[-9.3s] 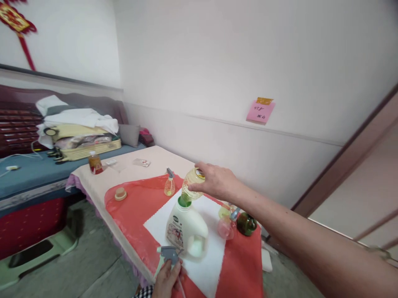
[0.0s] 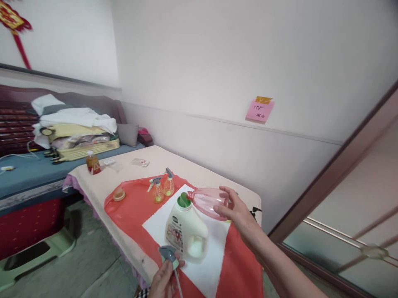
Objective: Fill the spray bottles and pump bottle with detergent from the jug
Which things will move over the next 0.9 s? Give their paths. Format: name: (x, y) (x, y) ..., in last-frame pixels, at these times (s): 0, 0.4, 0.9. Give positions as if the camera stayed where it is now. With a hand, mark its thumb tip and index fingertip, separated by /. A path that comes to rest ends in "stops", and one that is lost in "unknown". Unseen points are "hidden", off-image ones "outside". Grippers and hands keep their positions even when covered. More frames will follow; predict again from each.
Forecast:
pink clear spray bottle: (210, 202) (203, 194) (193, 181)
right hand: (215, 205)/(219, 189) (207, 204)/(208, 179) (192, 192)/(195, 167)

